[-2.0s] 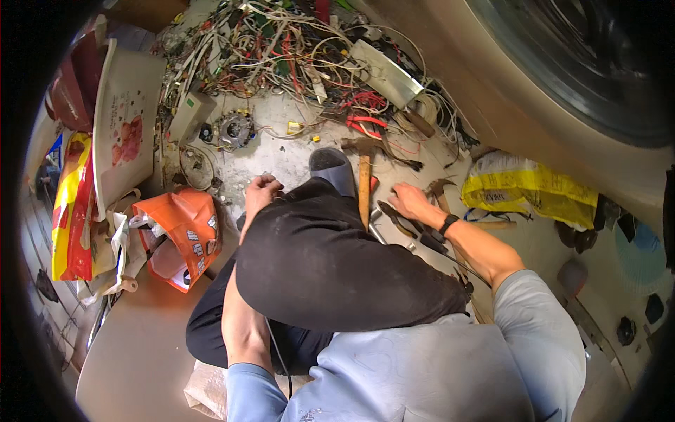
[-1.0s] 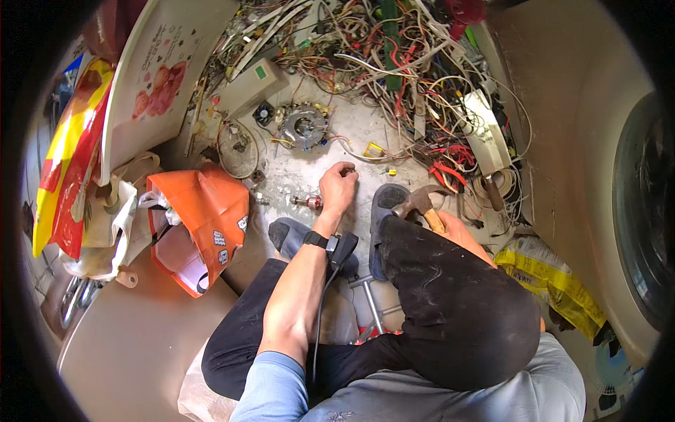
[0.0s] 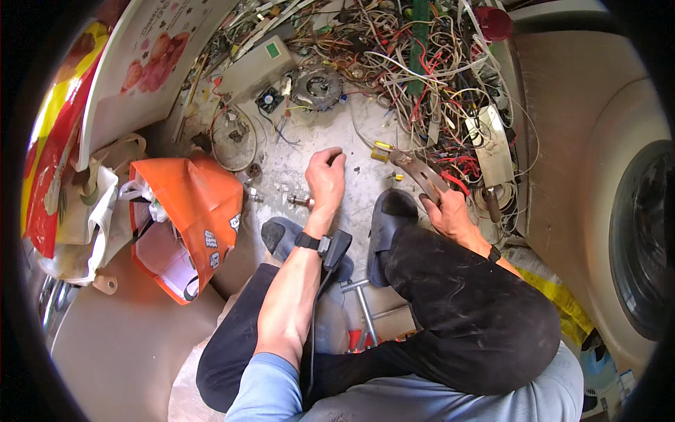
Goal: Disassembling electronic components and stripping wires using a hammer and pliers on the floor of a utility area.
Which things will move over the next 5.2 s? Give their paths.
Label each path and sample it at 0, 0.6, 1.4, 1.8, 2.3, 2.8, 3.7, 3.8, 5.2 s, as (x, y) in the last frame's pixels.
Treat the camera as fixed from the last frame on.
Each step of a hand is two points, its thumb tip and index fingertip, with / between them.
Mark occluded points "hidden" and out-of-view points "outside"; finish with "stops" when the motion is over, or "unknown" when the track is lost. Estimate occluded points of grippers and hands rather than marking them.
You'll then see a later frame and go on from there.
claw hammer with wooden handle: (424, 177) (395, 168) (384, 154) (373, 169) (388, 164) (367, 168) (385, 165) stops
left hand: (339, 153)/(336, 149) (333, 169)/(328, 158) (338, 172)/(330, 160) (337, 175)/(333, 161) (340, 163)/(341, 153) (337, 174)/(329, 158) (343, 172)/(336, 156) (344, 172)/(336, 156) (348, 175)/(343, 164)
right hand: (422, 197)/(424, 180) (398, 185)/(401, 172) (389, 175)/(391, 164) (390, 184)/(385, 173) (396, 185)/(391, 169) (382, 181)/(380, 171) (401, 181)/(393, 167) (402, 179)/(394, 163) (400, 181)/(403, 173)

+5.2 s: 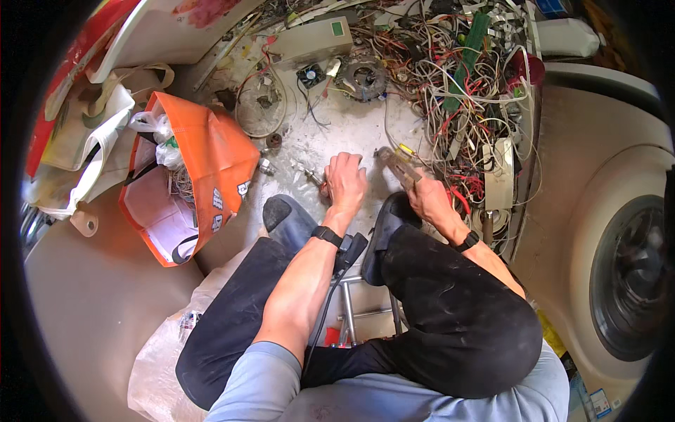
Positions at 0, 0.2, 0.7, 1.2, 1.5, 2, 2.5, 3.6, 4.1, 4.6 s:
claw hammer with wooden handle: (401, 169) (419, 170) (421, 173) (404, 160) (391, 163) (407, 162) (410, 163) (396, 171) (418, 174) (411, 166)
small black transformer with copper winding: (377, 154) (377, 154) (380, 142) (373, 146) (373, 146) (373, 146) (373, 146) (373, 146) (372, 143) (371, 140)
left hand: (363, 168)/(360, 156) (369, 167)/(367, 153) (374, 149)/(377, 143) (356, 151)/(358, 137) (358, 157)/(356, 144) (360, 158)/(358, 147) (363, 158)/(361, 149) (359, 162)/(360, 156) (380, 164)/(378, 157) (366, 144)/(365, 141)
right hand: (411, 185)/(416, 178) (413, 191)/(415, 173) (415, 193)/(418, 179) (404, 179)/(409, 172) (396, 179)/(400, 168) (405, 181)/(407, 168) (406, 179)/(407, 169) (405, 186)/(409, 175) (416, 195)/(419, 177) (412, 189)/(411, 171)

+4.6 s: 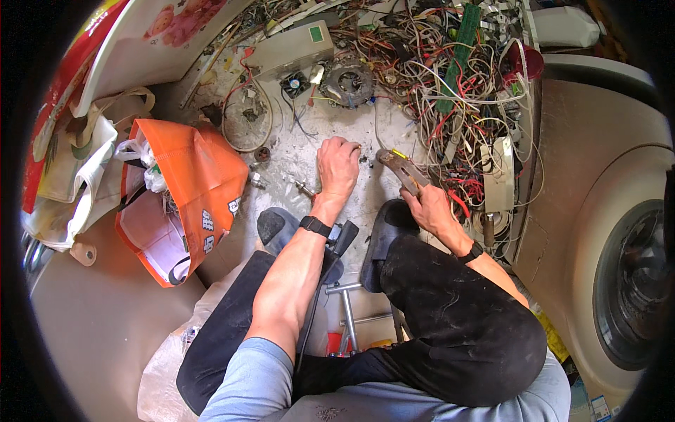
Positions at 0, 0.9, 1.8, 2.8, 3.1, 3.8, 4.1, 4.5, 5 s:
claw hammer with wooden handle: (406, 172) (395, 156) (398, 157) (398, 158) (387, 161) (406, 162) (405, 167) (404, 165) (394, 161)
left hand: (359, 151)/(358, 148) (356, 152)/(353, 150) (345, 161)/(345, 157) (354, 150)/(354, 148) (353, 153)/(352, 150) (360, 150)/(357, 140) (360, 150)/(359, 138) (363, 149)/(362, 145) (365, 150)/(364, 148)
right hand: (408, 196)/(407, 177) (394, 175)/(398, 163) (398, 179)/(399, 165) (398, 179)/(401, 171) (395, 176)/(395, 166) (404, 181)/(407, 174) (406, 189)/(408, 175) (404, 183)/(409, 181) (398, 184)/(403, 170)

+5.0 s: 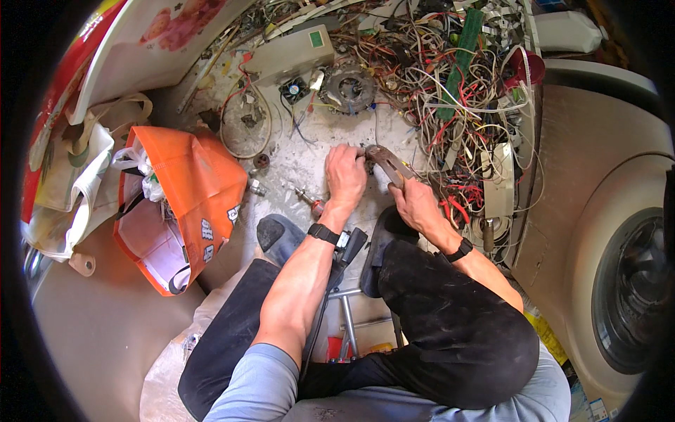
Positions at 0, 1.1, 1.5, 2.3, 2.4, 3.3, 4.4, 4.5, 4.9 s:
claw hammer with wooden handle: (392, 168) (428, 217) (447, 253) hidden hidden hidden hidden hidden hidden
small black transformer with copper winding: (362, 154) (335, 155) (349, 159) (389, 197) (389, 198) (376, 181) (390, 187) (389, 188) (387, 198)
thin copper wire strand: hidden hidden hidden hidden hidden (401, 173) (403, 182) (400, 182) (390, 200)
left hand: (363, 158)/(362, 155) (344, 155)/(342, 155) (349, 158)/(352, 149) (386, 200)/(387, 193) (387, 203)/(388, 197) (371, 180)/(372, 172) (391, 189)/(390, 184) (389, 189)/(387, 184) (388, 205)/(385, 202)
right hand: (396, 191)/(401, 177) (420, 230)/(423, 222) (438, 263)/(437, 266) (403, 202)/(398, 196) (399, 201)/(394, 196) (416, 168)/(412, 170) (409, 179)/(407, 178) (408, 178)/(405, 176) (396, 195)/(392, 189)

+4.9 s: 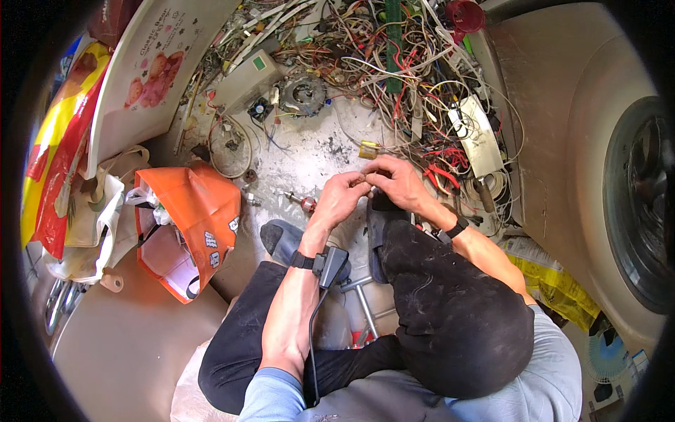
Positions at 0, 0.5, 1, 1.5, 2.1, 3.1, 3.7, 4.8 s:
claw hammer with wooden handle: hidden hidden hidden hidden (436, 217) (406, 178) (367, 163) (361, 165)
small black transformer with copper winding: (366, 179) (348, 181) (346, 222) (351, 190) (335, 184) (332, 169) (324, 173) (326, 165)
thin copper wire strand: (367, 180) hidden hidden hidden (357, 203) (357, 203) hidden hidden
left hand: (368, 186)/(367, 184) (350, 179)/(351, 182) (346, 227)/(351, 224) (355, 194)/(346, 185) (338, 185)/(337, 181) (320, 179)/(312, 165) (324, 184)/(320, 171) (328, 170)/(322, 161)
right hand: (371, 174)/(368, 170) (375, 182)/(371, 178) (394, 181)/(394, 176) (394, 168)/(395, 162) (436, 219)/(442, 217) (409, 201)/(413, 188) (380, 179)/(377, 167) (376, 184)/(380, 174)

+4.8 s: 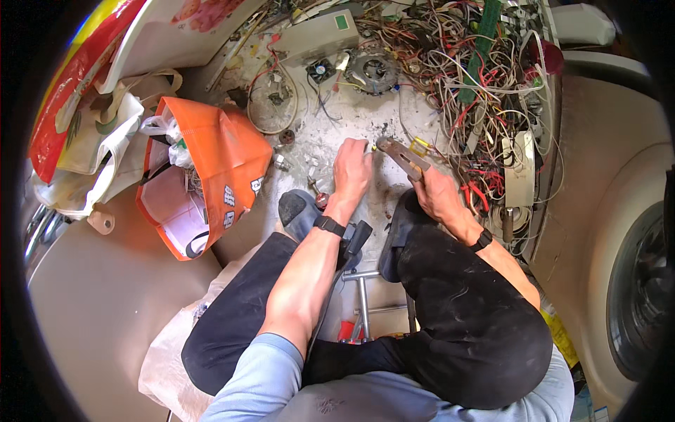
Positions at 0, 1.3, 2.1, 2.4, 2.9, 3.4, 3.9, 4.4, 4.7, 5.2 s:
claw hammer with wooden handle: (405, 159) (402, 154) (404, 161) (421, 165) (421, 160) (411, 158) (400, 156) (392, 167) (452, 203) (460, 236)
small black transformer with copper winding: (370, 148) (357, 159) (362, 156) (366, 151) (371, 144) (377, 145) (364, 147) (355, 153) (376, 146) (386, 161)
left hand: (369, 153)/(367, 142) (358, 162)/(353, 155) (363, 161)/(359, 155) (380, 146)/(375, 138) (374, 146)/(373, 130) (371, 150)/(367, 130) (364, 153)/(362, 142) (359, 156)/(353, 147) (382, 153)/(375, 144) (388, 153)/(388, 158)
right hand: (415, 183)/(422, 174) (414, 173)/(414, 167) (417, 177)/(418, 169) (423, 187)/(426, 176) (422, 182)/(426, 172) (414, 180)/(415, 166) (411, 176)/(416, 169) (410, 187)/(414, 179) (442, 213)/(450, 206) (454, 246)/(454, 248)

